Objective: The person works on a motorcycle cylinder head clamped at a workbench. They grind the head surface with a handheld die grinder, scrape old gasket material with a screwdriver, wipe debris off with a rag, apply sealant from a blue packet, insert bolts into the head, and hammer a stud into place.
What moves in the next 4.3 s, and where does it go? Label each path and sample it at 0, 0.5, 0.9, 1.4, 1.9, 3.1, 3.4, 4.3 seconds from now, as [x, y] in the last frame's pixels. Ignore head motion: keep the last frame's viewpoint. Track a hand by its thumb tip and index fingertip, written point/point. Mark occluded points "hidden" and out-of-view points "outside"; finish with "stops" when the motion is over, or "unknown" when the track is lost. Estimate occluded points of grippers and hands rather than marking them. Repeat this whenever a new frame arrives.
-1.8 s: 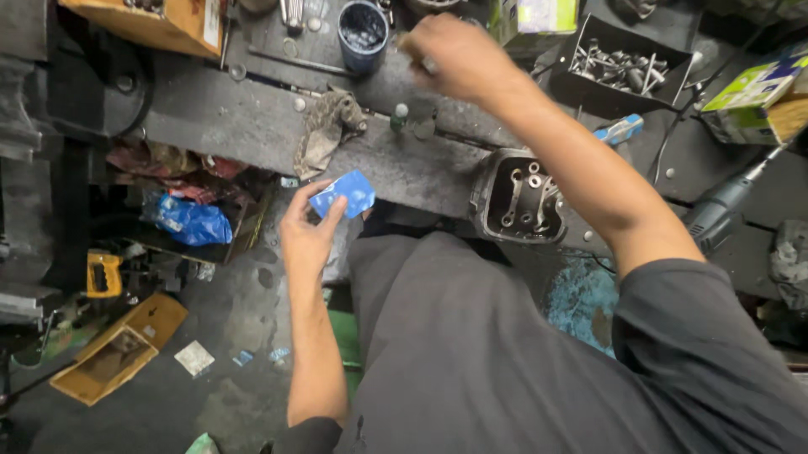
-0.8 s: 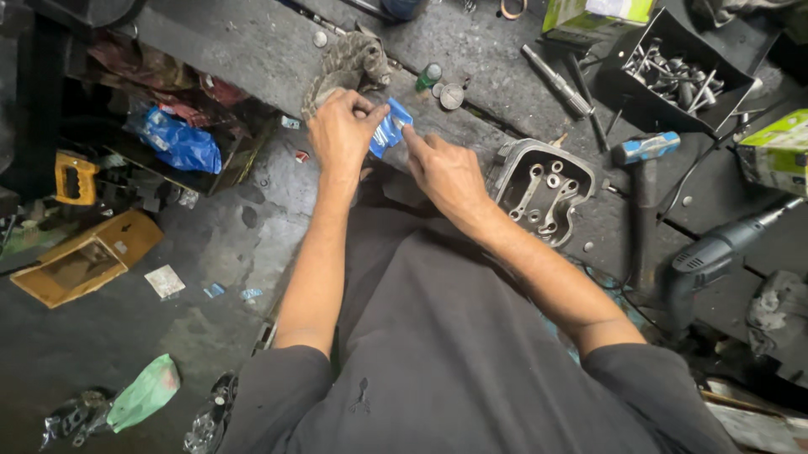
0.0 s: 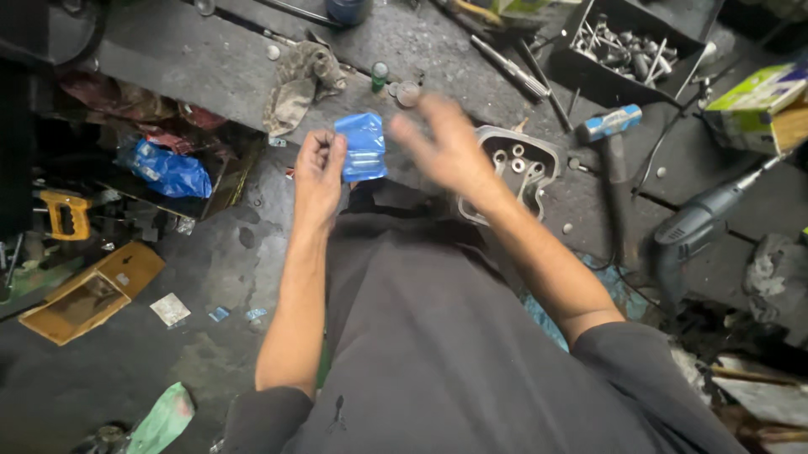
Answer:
small blue plastic packet: [361, 146] [395, 191] [362, 194] [407, 145] [430, 211] [389, 159] [387, 187] [247, 252]
left hand: [347, 139]/[345, 143] [395, 177]/[381, 178] [328, 135]/[337, 151] [398, 175]/[391, 164] [424, 207]/[409, 188] [414, 122]/[369, 78] [410, 138]/[375, 102] [359, 216]/[344, 190]
right hand: [400, 119]/[407, 92] [400, 187]/[408, 180] [393, 201]/[405, 204] [430, 146]/[414, 148] [446, 111]/[414, 125] [381, 103]/[361, 106] [397, 106]/[377, 103] [406, 115]/[362, 126]

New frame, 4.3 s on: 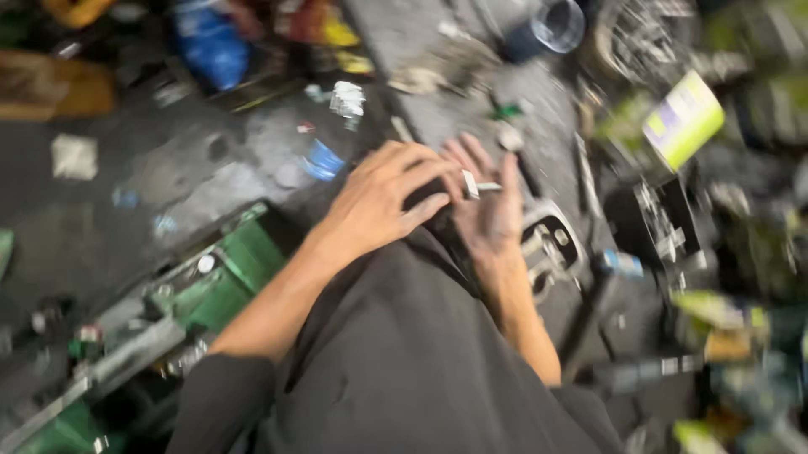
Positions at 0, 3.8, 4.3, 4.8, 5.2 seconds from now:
small metal valve guide sleeve: [470, 184] hidden hidden hidden [466, 129]
small metal valve guide sleeve: [487, 187] [487, 266] [479, 265] [474, 253] [512, 222]
right hand: [514, 156]/[466, 138] [492, 274]/[489, 264] [483, 273]/[482, 263] [484, 262]/[481, 253] [525, 230]/[521, 220]

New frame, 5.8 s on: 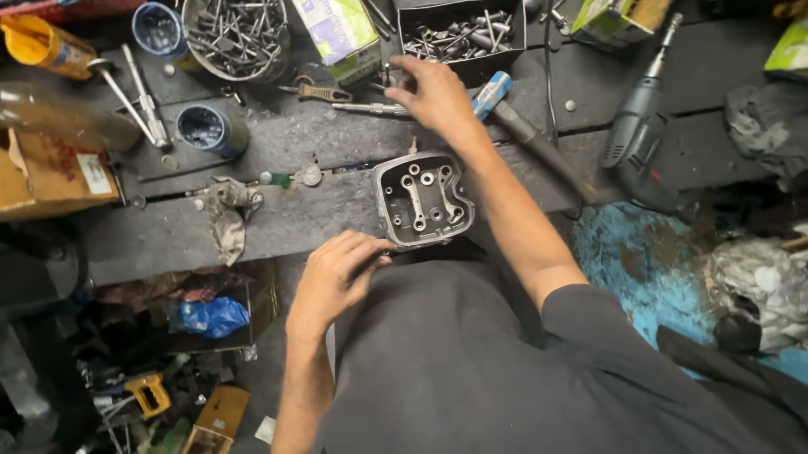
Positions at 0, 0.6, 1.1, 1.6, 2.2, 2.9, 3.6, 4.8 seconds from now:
dirty patterned rag: [230, 214] [230, 214] [230, 214] [230, 214] [230, 214] [234, 202] [276, 226] [247, 191]
thin steel engine valve: hidden hidden [371, 109] [384, 233] [393, 206] [335, 228] [272, 225] [334, 216]
small metal valve guide sleeve: [385, 253] [406, 253] [343, 249] [359, 237] [340, 224] [218, 220] [216, 242] hidden
left hand: [384, 260]/[388, 246] [407, 261]/[408, 241] [349, 249]/[344, 239] [375, 240]/[364, 228] [320, 217]/[335, 222] [229, 218]/[217, 216] [262, 231]/[235, 237] [226, 227]/[210, 235]
right hand: [391, 91]/[393, 61] [360, 88]/[361, 89] [381, 126]/[383, 115] [398, 240]/[392, 227] [412, 217]/[408, 201] [365, 243]/[362, 247] [308, 248]/[297, 248] [367, 221]/[373, 220]

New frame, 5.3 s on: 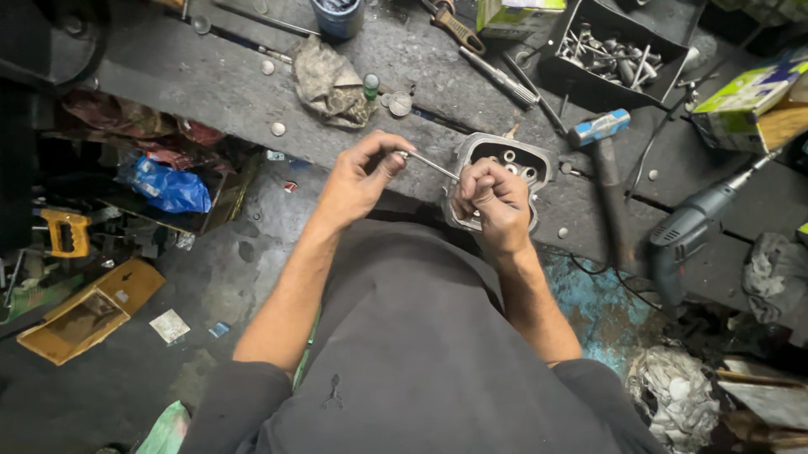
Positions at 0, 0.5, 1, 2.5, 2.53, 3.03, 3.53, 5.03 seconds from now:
thin steel engine valve: [436, 166] [441, 171] [450, 187] [424, 194] [422, 193] [446, 163] [364, 81] [304, 94]
small metal valve guide sleeve: [401, 154] [405, 152] [415, 167] [393, 154] [391, 150] [424, 160] hidden hidden
left hand: [407, 159]/[411, 151] [413, 158]/[417, 147] [401, 177]/[427, 157] [416, 182]/[411, 172] [420, 183]/[416, 175] [405, 178]/[423, 161] outside [326, 109]/[297, 110]
right hand: [486, 182]/[467, 196] [491, 189]/[473, 203] [501, 214]/[485, 228] [435, 237]/[437, 234] [434, 233]/[436, 232] [443, 169]/[457, 144] [367, 63]/[369, 62] [350, 120]/[328, 119]

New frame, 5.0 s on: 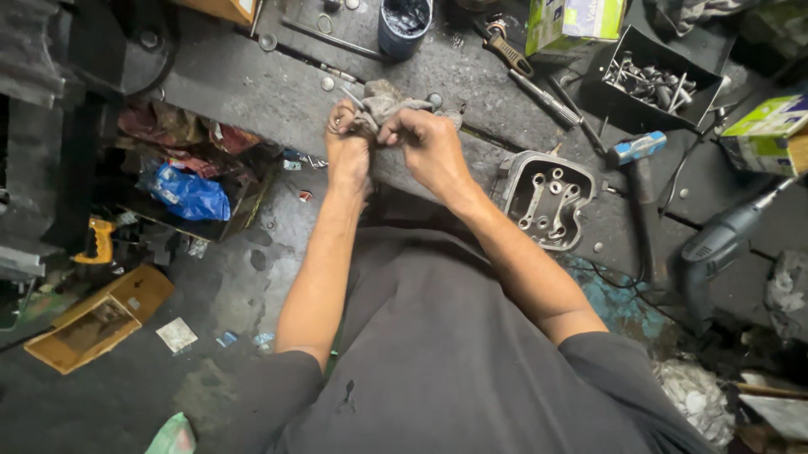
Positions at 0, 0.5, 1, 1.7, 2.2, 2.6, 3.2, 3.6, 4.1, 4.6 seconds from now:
thin steel engine valve: [364, 111] [400, 166] [443, 157] [488, 182] [533, 211] [554, 219] [615, 208] [601, 201] [584, 193] [548, 206]
small metal valve guide sleeve: hidden hidden hidden [451, 151] [512, 189] [530, 193] [622, 189] [575, 180] [525, 170] [518, 186]
left hand: [375, 125]/[348, 125] [378, 103]/[354, 98] [315, 114]/[299, 111] [450, 155]/[456, 145] [523, 194]/[523, 192] [552, 214]/[545, 204] [623, 198]/[620, 190] outside/[804, 268] [524, 176]/[540, 155] [519, 198]/[528, 181]
right hand: [405, 137]/[386, 136] [420, 194]/[435, 180] [469, 176]/[467, 179] [518, 207]/[512, 209] [556, 234]/[550, 231] [577, 244]/[577, 242] [588, 211]/[618, 199] [619, 153]/[651, 150] [632, 204]/[601, 216] [583, 219]/[562, 234]

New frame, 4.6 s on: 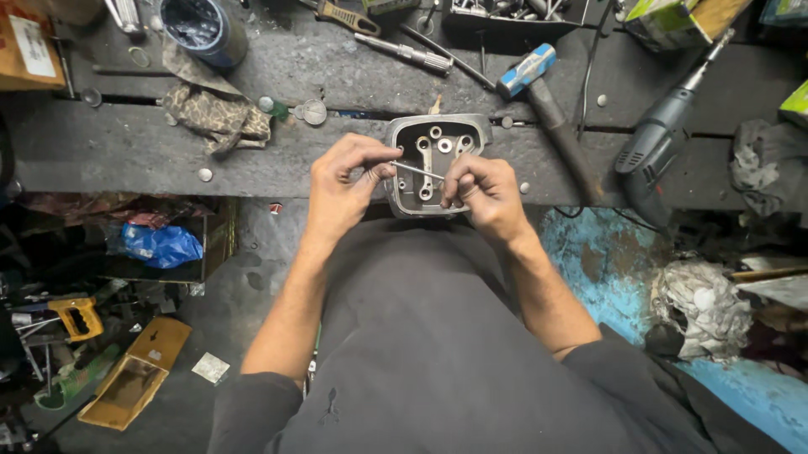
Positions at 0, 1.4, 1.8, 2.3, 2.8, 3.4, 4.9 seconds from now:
thin steel engine valve: [422, 172] [375, 133] [429, 127] hidden hidden [498, 144] hidden
small metal valve guide sleeve: [385, 161] [335, 93] [408, 86] [635, 177] [461, 102] [451, 144] [540, 153]
left hand: [392, 172]/[392, 153] [336, 104]/[343, 102] [420, 101]/[438, 104] [706, 210]/[692, 97] [466, 113]/[471, 77] [459, 154]/[458, 132] [541, 161]/[545, 90]
right hand: [457, 176]/[451, 194] [394, 166]/[391, 161] [456, 148]/[446, 140] [541, 81]/[588, 90] [507, 113]/[510, 93] [502, 143]/[503, 132] [513, 145]/[566, 96]

